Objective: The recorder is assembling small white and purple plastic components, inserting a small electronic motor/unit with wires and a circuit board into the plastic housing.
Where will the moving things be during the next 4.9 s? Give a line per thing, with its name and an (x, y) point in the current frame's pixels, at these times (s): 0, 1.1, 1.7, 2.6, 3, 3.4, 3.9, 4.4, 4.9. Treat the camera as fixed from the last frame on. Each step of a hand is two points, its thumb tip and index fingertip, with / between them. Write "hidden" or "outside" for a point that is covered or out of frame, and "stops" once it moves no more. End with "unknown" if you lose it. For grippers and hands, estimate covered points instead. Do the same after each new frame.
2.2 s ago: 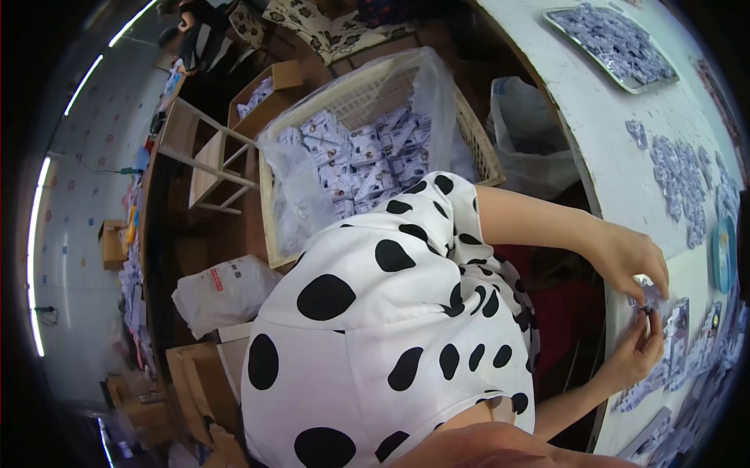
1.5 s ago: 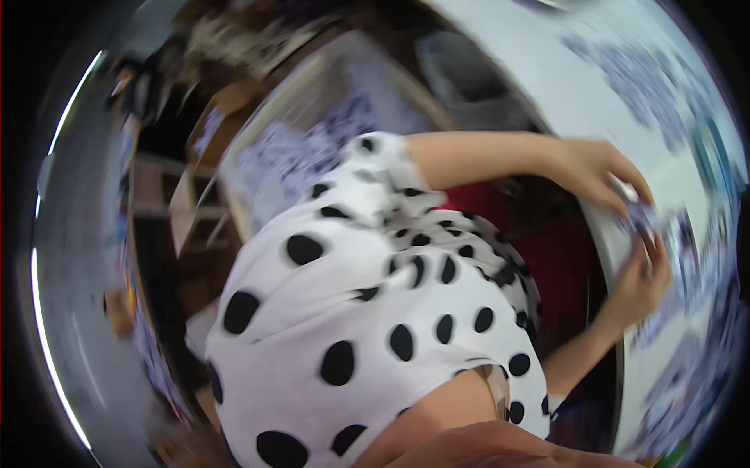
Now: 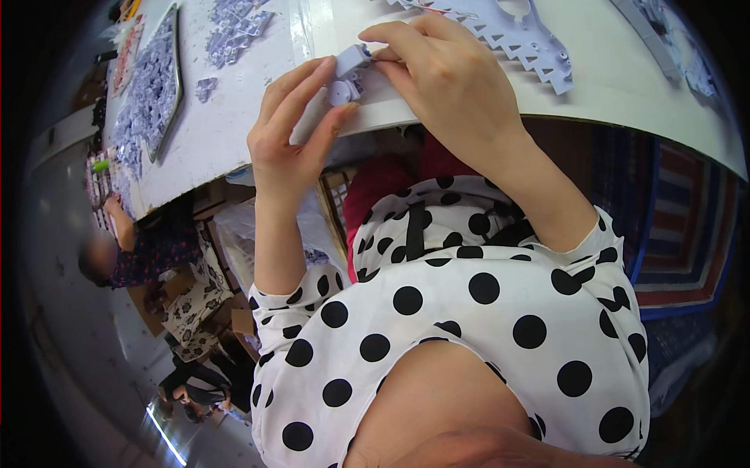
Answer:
serrated lavender plastic housing: (510, 26) (510, 26) (510, 26) outside outside (521, 2) hidden hidden hidden
small lavender gearbox assembly: (348, 75) (350, 80) outside outside hidden hidden hidden hidden hidden
left hand: (345, 108)/(333, 61) (358, 98)/(347, 59) outside outside outside (331, 23)/outside (326, 28)/(321, 4) stops
right hand: (385, 62)/(372, 40) (384, 76)/(378, 63) unknown

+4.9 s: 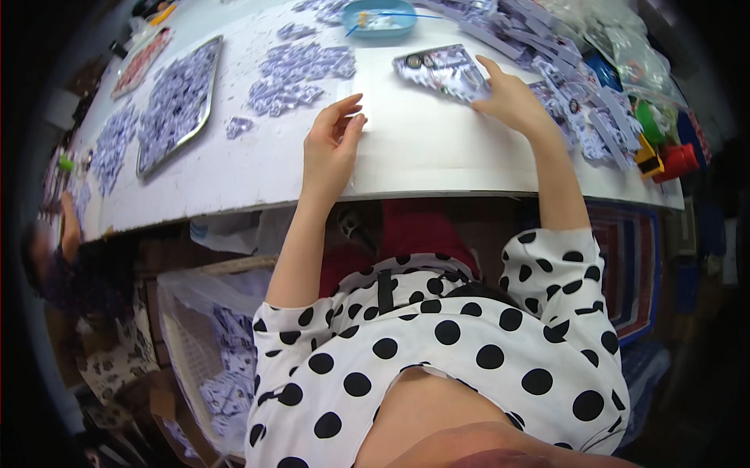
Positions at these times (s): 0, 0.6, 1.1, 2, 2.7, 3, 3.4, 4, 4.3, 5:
serrated lavender plastic housing: (445, 73) (414, 111) (417, 106) (411, 106) (424, 122) (422, 124) (419, 125) (419, 137) (417, 133) (401, 133)
round black wired speaker: hidden hidden hidden (412, 151) (425, 52) (396, 26) (400, 22) (421, 91) (425, 130) hidden
small silver motor: hidden hidden hidden hidden hidden (403, 134) (398, 132) (360, 137) (365, 109) hidden
left hand: (360, 118)/(359, 97) (390, 138)/(396, 120) (392, 123)/(396, 112) (381, 123)/(391, 112) (404, 136)/(397, 127) (406, 138)/(389, 129) (404, 134)/(386, 128) (383, 110)/(385, 112) (375, 119)/(371, 99) (368, 134)/(374, 126)
right hand: (480, 104)/(480, 60) (423, 147)/(421, 131) (424, 146)/(417, 133) (423, 158)/(407, 144) (422, 58)/(423, 48) (394, 29)/(396, 21) (401, 17)/(404, 15) (425, 87)/(421, 84) (424, 124)/(428, 117) (384, 134)/(378, 113)

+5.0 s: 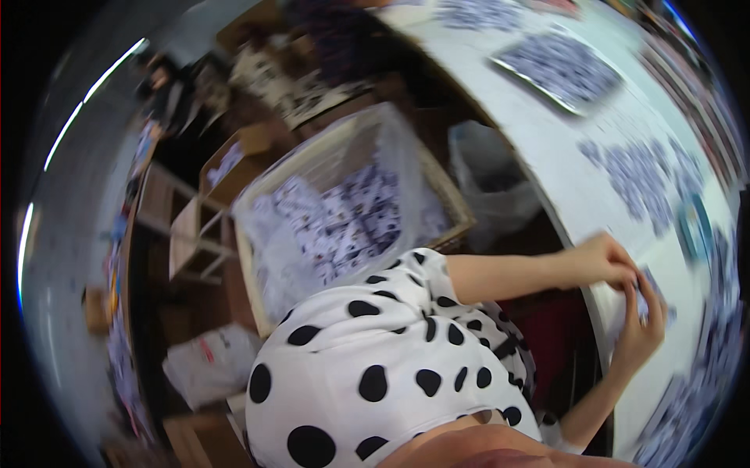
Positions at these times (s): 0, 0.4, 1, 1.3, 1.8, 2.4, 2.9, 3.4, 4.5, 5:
serrated lavender plastic housing: (645, 307) (670, 320) stops
small silver motor: hidden hidden hidden (600, 280) (637, 285) (639, 270) (623, 275) (622, 280) (616, 277) (613, 278)
small lavender gearbox base: hidden hidden hidden hidden (630, 204) (617, 249) (612, 273) (611, 275) (606, 275) (604, 276)
left hand: (630, 277)/(634, 277) (627, 277)/(632, 271) (631, 287)/(636, 277) (589, 183)/(595, 178) (629, 211)/(632, 198) (607, 254)/(632, 237) (603, 285)/(637, 252) (603, 288)/(631, 262) (634, 131)/(636, 124) (648, 149)/(652, 150)
right hand: (631, 288)/(643, 275) (636, 289)/(644, 267) (643, 304)/(649, 287) (610, 296)/(614, 283) (640, 298)/(643, 289) (639, 280)/(645, 271) (626, 287)/(630, 275) (624, 289)/(627, 282) (623, 288)/(624, 288) (617, 287)/(617, 290)

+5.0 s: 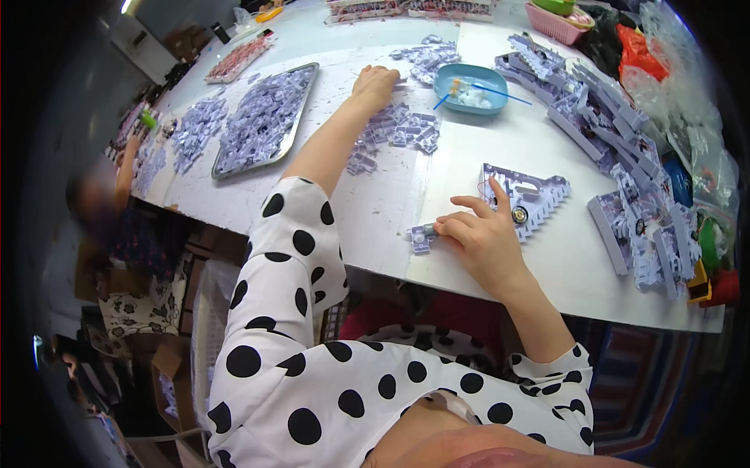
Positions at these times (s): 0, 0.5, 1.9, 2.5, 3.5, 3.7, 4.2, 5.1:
serrated lavender plastic housing: (524, 199) (524, 199) (524, 199) (524, 199) (524, 199) (524, 199) (507, 200) (508, 197)
round black wired speaker: (519, 215) (519, 215) (519, 215) (519, 215) (519, 215) (519, 215) (520, 205) (527, 196)
small silver motor: (430, 230) (434, 219) (427, 211) (435, 220) (425, 209) (423, 207) (496, 147) hidden
small lavender gearbox base: (420, 239) (425, 233) (412, 227) (420, 232) (415, 211) (415, 208) (481, 147) (499, 207)
small lavender gearbox cover: (395, 82) (415, 210) (413, 214) (421, 220) (415, 202) (414, 201) (476, 138) (506, 203)
left hand: (388, 84)/(394, 79) (403, 201)/(411, 193) (392, 232)/(400, 206) (405, 238)/(416, 216) (415, 224)/(417, 198) (415, 218)/(414, 198) (477, 162)/(464, 135) (506, 252)/(503, 213)
right hand: (442, 232)/(445, 233) (447, 225)/(445, 215) (445, 207)/(442, 201) (446, 226)/(451, 214) (433, 213)/(433, 202) (432, 207)/(433, 202) (498, 229)/(513, 185) (524, 232)/(533, 205)

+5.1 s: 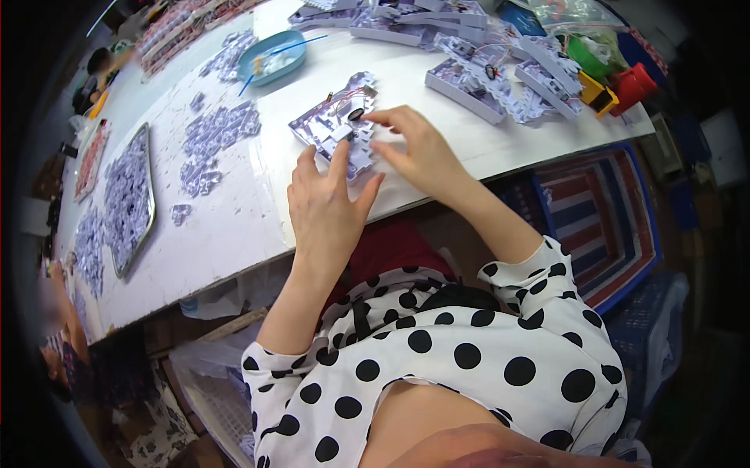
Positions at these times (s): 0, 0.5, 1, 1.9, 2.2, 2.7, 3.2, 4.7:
serrated lavender plastic housing: (337, 126) (353, 92) (377, 73) (372, 80) stops
serrated lavender plastic housing: hidden hidden hidden outside (337, 121) (313, 132) (301, 158) (335, 149)
round black wired speaker: (356, 115) (377, 75) (389, 58) hidden hidden hidden hidden hidden
left hand: (369, 175)/(342, 143) (345, 148)/(331, 103) (294, 193)/(275, 162) (274, 192)/(267, 174) (256, 177)/(247, 167) (294, 129)/(283, 114) (304, 124)/(293, 112) (307, 147)/(295, 140)
right hand: (375, 147)/(368, 119) (368, 143)/(359, 109) (408, 90)/(398, 71) (399, 19)/(402, 7) (384, 131)/(382, 126) (351, 138)/(356, 128) (339, 159)/(336, 142) (364, 142)/(361, 132)

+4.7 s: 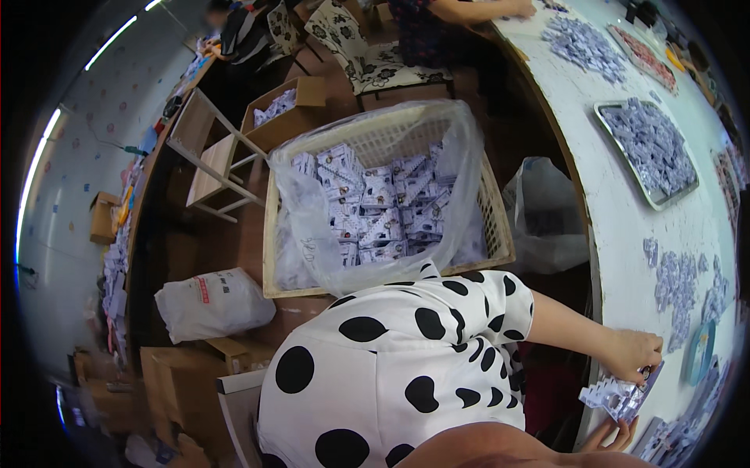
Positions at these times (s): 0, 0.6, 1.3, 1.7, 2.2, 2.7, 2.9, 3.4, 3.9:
serrated lavender plastic housing: (621, 394) (616, 391) (614, 383) (614, 382) (631, 401) (632, 401) stops
small silver motor: hidden hidden (640, 384) (639, 380) (634, 385) (635, 377) (635, 374) (635, 366) (649, 355)
left hand: (637, 388)/(645, 374) (637, 381)/(642, 375) (643, 353)/(654, 350) (641, 363)/(653, 353) (616, 372)/(619, 363) (636, 387)/(642, 375) (638, 384)/(642, 374) (653, 376)/(649, 369) (641, 363)/(653, 347)
right hand: (615, 420)/(622, 421) (611, 423)/(620, 420) (602, 418)/(615, 418) (603, 421)/(619, 423) (601, 424)/(603, 433) (596, 403)/(612, 404) (598, 404)/(609, 405) (611, 415)/(617, 418) (643, 371)/(660, 357)

